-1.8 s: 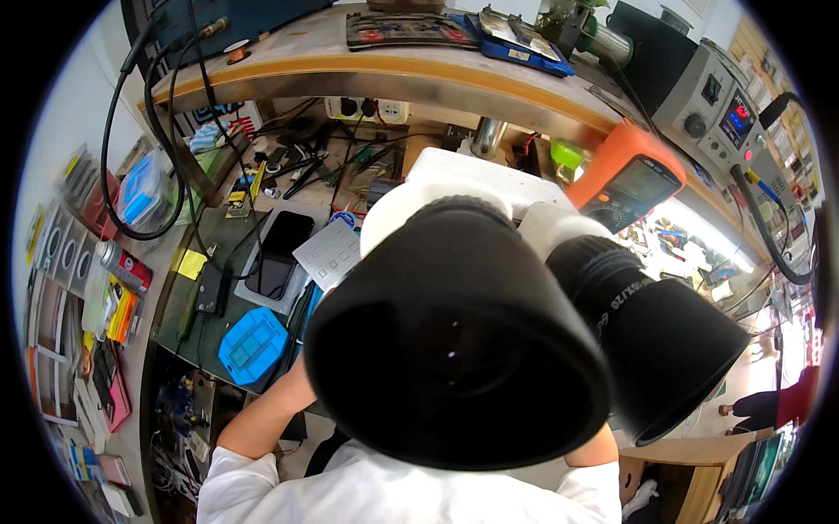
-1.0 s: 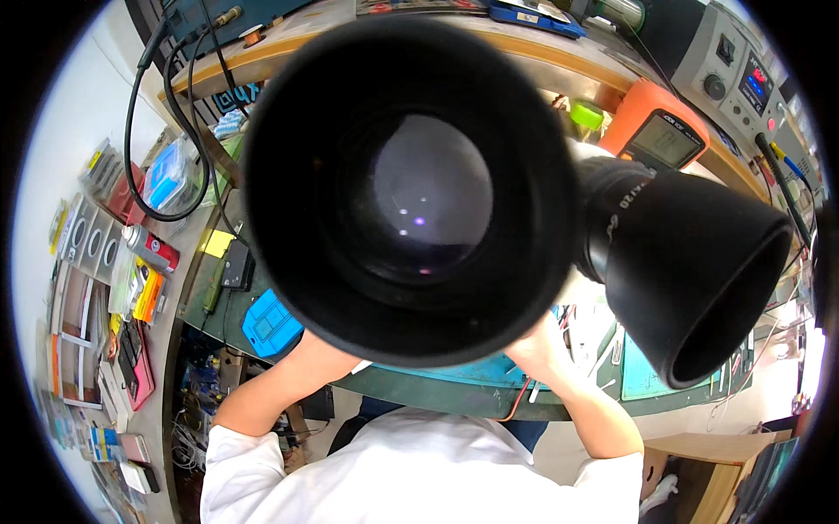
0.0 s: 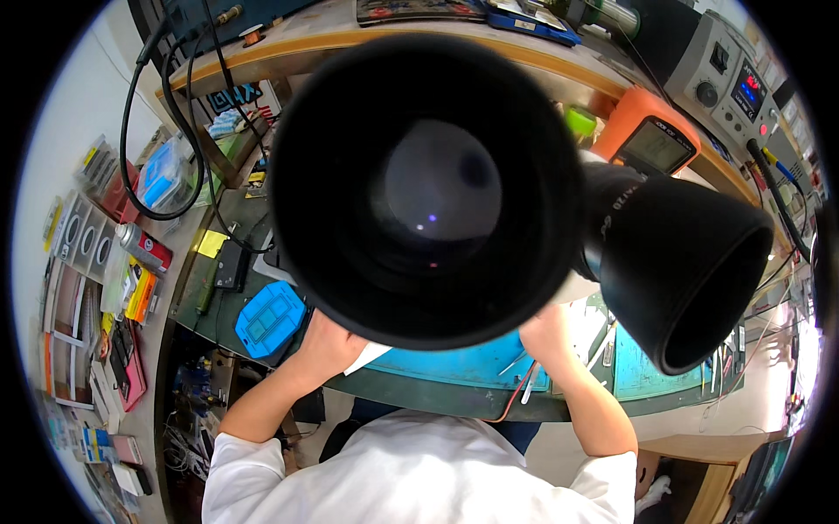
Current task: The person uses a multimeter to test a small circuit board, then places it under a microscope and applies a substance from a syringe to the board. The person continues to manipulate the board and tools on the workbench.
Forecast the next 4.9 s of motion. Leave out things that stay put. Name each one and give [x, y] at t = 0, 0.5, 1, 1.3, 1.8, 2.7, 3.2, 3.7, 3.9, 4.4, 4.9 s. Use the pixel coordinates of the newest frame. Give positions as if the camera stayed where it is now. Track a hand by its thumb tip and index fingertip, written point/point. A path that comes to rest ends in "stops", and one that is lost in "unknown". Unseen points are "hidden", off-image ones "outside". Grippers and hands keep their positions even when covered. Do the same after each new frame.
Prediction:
small clear squeeze bottle: hidden hidden hidden hidden [366, 289] [370, 306] [361, 290] stops
left hand: [378, 321]/[377, 296] [391, 312]/[375, 273] [391, 313]/[378, 274] [394, 327]/[382, 275] [367, 307]/[366, 270] [386, 320]/[379, 285] [366, 307]/[361, 271] [357, 298]/[354, 262] stops
right hand: [508, 297]/[504, 280] [494, 291]/[496, 283] [496, 292]/[495, 281] [492, 299]/[489, 282] [482, 289]/[482, 286] [489, 297]/[485, 290] [484, 289]/[479, 285] [478, 290]/[476, 290] stops

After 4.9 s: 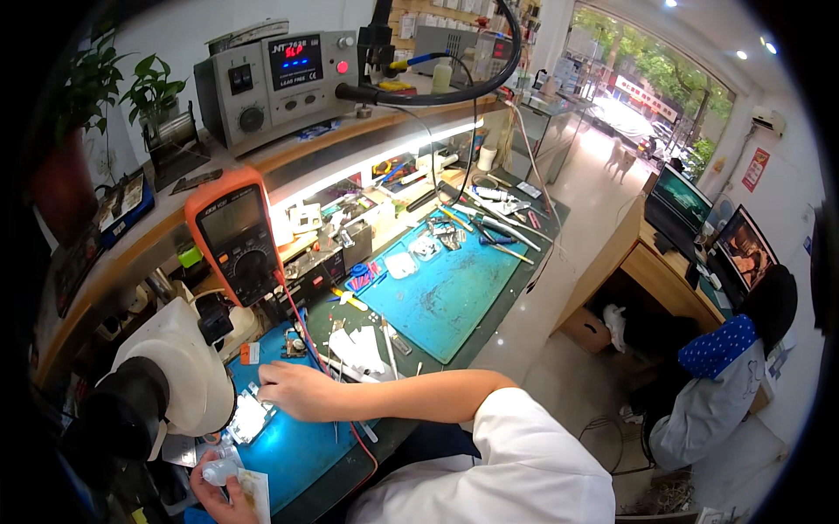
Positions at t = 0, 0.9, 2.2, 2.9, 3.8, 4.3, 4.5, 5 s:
small clear squeeze bottle: [220, 470] [225, 473] [230, 472] [225, 477] [231, 493] [230, 491] [230, 490] outside
left hand: [226, 476]/[199, 459] [230, 479]/[205, 461] [247, 473]/[222, 454] [251, 473]/[221, 457] [252, 474]/[234, 468] [253, 474]/[229, 466] [251, 475]/[227, 465] outside
right hand: [276, 406]/[274, 406] [566, 289]/[570, 271] [327, 411]/[321, 405] [290, 389]/[273, 387] [293, 384]/[279, 389] [291, 387]/[276, 391] [293, 386]/[278, 390] [295, 384]/[289, 384]

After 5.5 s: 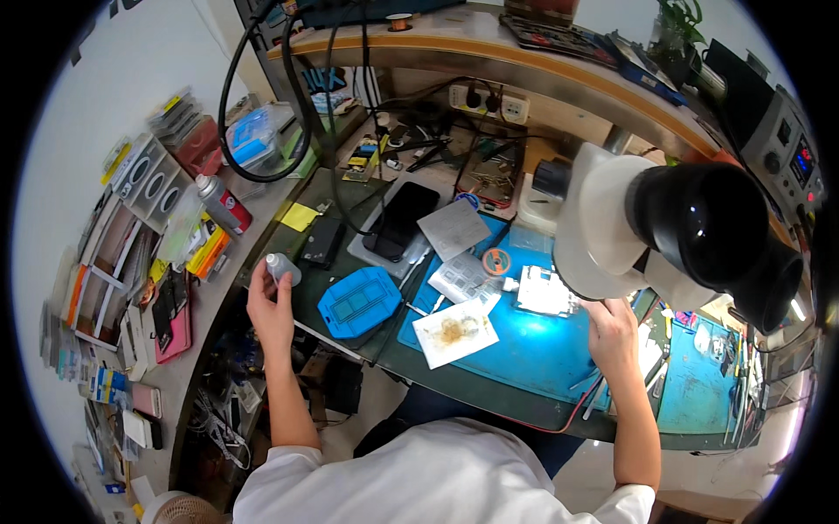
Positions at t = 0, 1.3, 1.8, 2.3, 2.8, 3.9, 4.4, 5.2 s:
small clear squeeze bottle: [282, 270] [265, 250] stops
left hand: [284, 274]/[266, 259] [493, 322]/[494, 263] [507, 315]/[498, 273] [493, 283]/[490, 283] [468, 269]/[459, 278] [505, 318]/[504, 280] [503, 312]/[517, 276] [509, 318]/[513, 264]
right hand: [592, 312]/[584, 301] [579, 349]/[584, 341] [708, 378]/[712, 358] [694, 407]/[699, 394] [704, 427]/[709, 420] [745, 397]/[748, 388] [628, 356]/[626, 345] [594, 321]/[597, 293]

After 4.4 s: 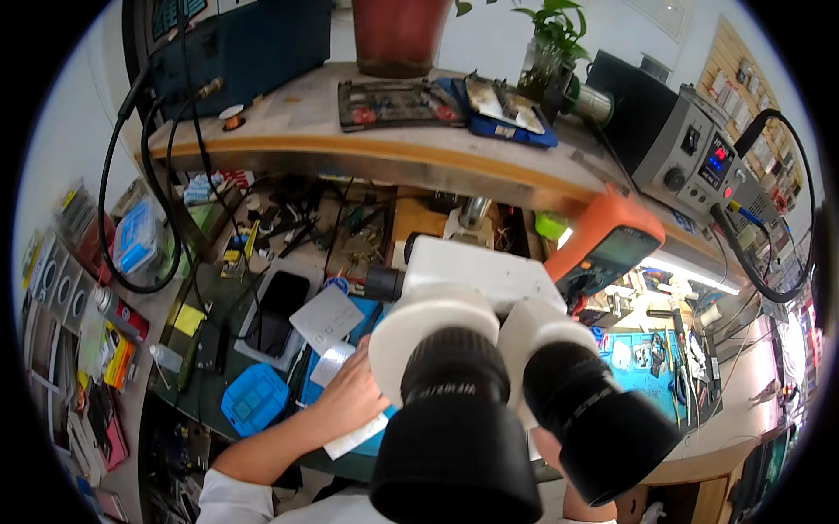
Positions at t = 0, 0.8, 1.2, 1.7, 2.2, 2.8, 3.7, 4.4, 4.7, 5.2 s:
left hand: [400, 390]/[407, 353] [405, 397]/[401, 342] [403, 397]/[398, 340] [404, 397]/[398, 339] [398, 402]/[398, 357] [415, 468]/[436, 445] [378, 392]/[382, 400] [381, 388]/[391, 367] [386, 393]/[391, 369] [389, 398]/[393, 372]
right hand: [540, 411]/[536, 401] [494, 387]/[494, 358] [488, 378]/[483, 365] [483, 370]/[476, 367] [490, 382]/[489, 372] [430, 483]/[435, 471] [569, 433]/[573, 423] [494, 368]/[494, 361] [486, 392]/[484, 386] [479, 394]/[475, 388]

